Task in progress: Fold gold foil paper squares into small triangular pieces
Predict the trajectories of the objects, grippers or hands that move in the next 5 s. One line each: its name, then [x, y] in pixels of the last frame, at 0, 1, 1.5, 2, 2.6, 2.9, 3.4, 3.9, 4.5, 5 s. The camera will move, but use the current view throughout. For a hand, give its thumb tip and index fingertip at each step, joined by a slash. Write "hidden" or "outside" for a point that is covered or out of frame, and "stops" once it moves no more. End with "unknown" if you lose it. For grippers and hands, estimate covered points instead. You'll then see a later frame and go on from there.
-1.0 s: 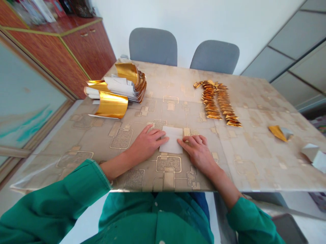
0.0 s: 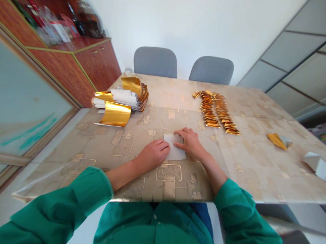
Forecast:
left hand: [168, 152]/[168, 152] [166, 152]/[168, 151] [166, 153]/[168, 151] [167, 152]/[169, 151] [166, 152]/[171, 147] [166, 153]/[171, 149] [169, 157]/[174, 154] [171, 153]/[173, 155] [172, 154]/[175, 157] [172, 151]/[176, 154]
right hand: [175, 142]/[174, 134] [178, 139]/[176, 138] [177, 142]/[176, 145] [186, 142]/[176, 141] [188, 151]/[181, 142] [180, 149]/[179, 143] [175, 142]/[174, 141] [176, 143]/[176, 145] [180, 152]/[175, 150] [180, 151]/[176, 150]

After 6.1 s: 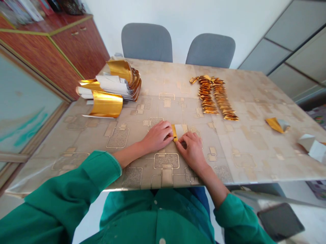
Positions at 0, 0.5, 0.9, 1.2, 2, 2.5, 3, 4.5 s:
gold foil paper square with white back: [177, 132] [177, 132] [174, 131] [175, 130] [175, 132] [175, 131] [174, 130] [170, 130]
left hand: [173, 136]/[171, 137] [172, 137]/[169, 137] [169, 136]/[165, 135] [172, 136]/[170, 136] [168, 144]/[172, 141] [170, 144]/[173, 141] [171, 141]/[174, 139] [167, 150]/[174, 140]
right hand: [178, 141]/[179, 145] [178, 140]/[181, 145] [177, 142]/[176, 140] [177, 141]/[177, 140] [178, 148]/[177, 146] [178, 146]/[174, 144] [178, 143]/[177, 140] [172, 137]/[177, 137]

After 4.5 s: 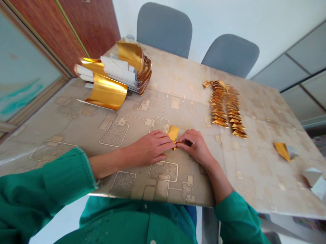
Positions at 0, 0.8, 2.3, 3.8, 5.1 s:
left hand: [167, 157]/[176, 148] [166, 157]/[174, 150] [165, 140]/[166, 139] [170, 148]/[167, 144] [169, 145]/[166, 146]
right hand: [175, 144]/[179, 145] [182, 140]/[184, 138] [177, 147]/[174, 142] [174, 148]/[176, 149] [175, 145]/[177, 147]

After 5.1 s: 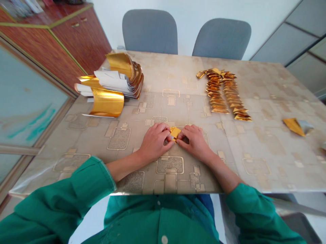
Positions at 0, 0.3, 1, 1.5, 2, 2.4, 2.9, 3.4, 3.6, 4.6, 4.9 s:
left hand: [172, 141]/[169, 142] [172, 141]/[169, 142] [175, 142]/[175, 142] [170, 147]/[176, 146] [168, 146]/[174, 145] [167, 145]/[170, 145] [173, 142]/[170, 140] stops
right hand: [178, 139]/[180, 141] [178, 139]/[180, 139] [181, 146]/[177, 144] [183, 147]/[179, 147] [182, 148]/[176, 146] [186, 145]/[178, 143] [177, 144]/[172, 142] [179, 143]/[174, 139] [177, 142]/[175, 140] [179, 136]/[179, 138] [179, 134]/[181, 138]

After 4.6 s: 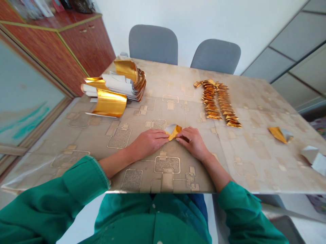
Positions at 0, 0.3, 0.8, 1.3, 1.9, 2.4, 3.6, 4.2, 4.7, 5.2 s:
left hand: [165, 142]/[170, 141] [166, 141]/[170, 141] [166, 145]/[172, 142] [166, 146]/[171, 142] [163, 141]/[170, 141] [165, 144]/[171, 142] [165, 146]/[171, 143] [167, 146]/[169, 144] [167, 139]/[168, 139] [164, 135]/[166, 136]
right hand: [176, 138]/[176, 140] [176, 137]/[178, 140] [175, 136]/[179, 140] [174, 136]/[178, 139] [176, 137]/[179, 140] [176, 137]/[178, 140] [178, 138]/[180, 139] [180, 137]/[181, 138] [184, 134]/[180, 130] [178, 138]/[174, 134]

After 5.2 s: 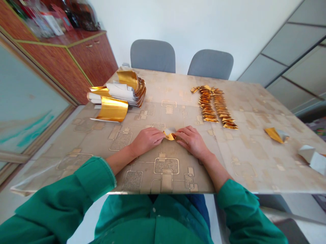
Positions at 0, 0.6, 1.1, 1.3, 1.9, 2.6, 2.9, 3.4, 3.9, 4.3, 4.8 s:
right hand: [176, 140]/[173, 137] [175, 140]/[175, 141] [174, 138]/[173, 140] [173, 135]/[173, 137] [173, 134]/[171, 132] [173, 134]/[173, 136] [171, 135]/[173, 136] [176, 135]/[174, 136] [179, 136]/[174, 136] [177, 135]/[174, 135] [172, 137]/[166, 135]

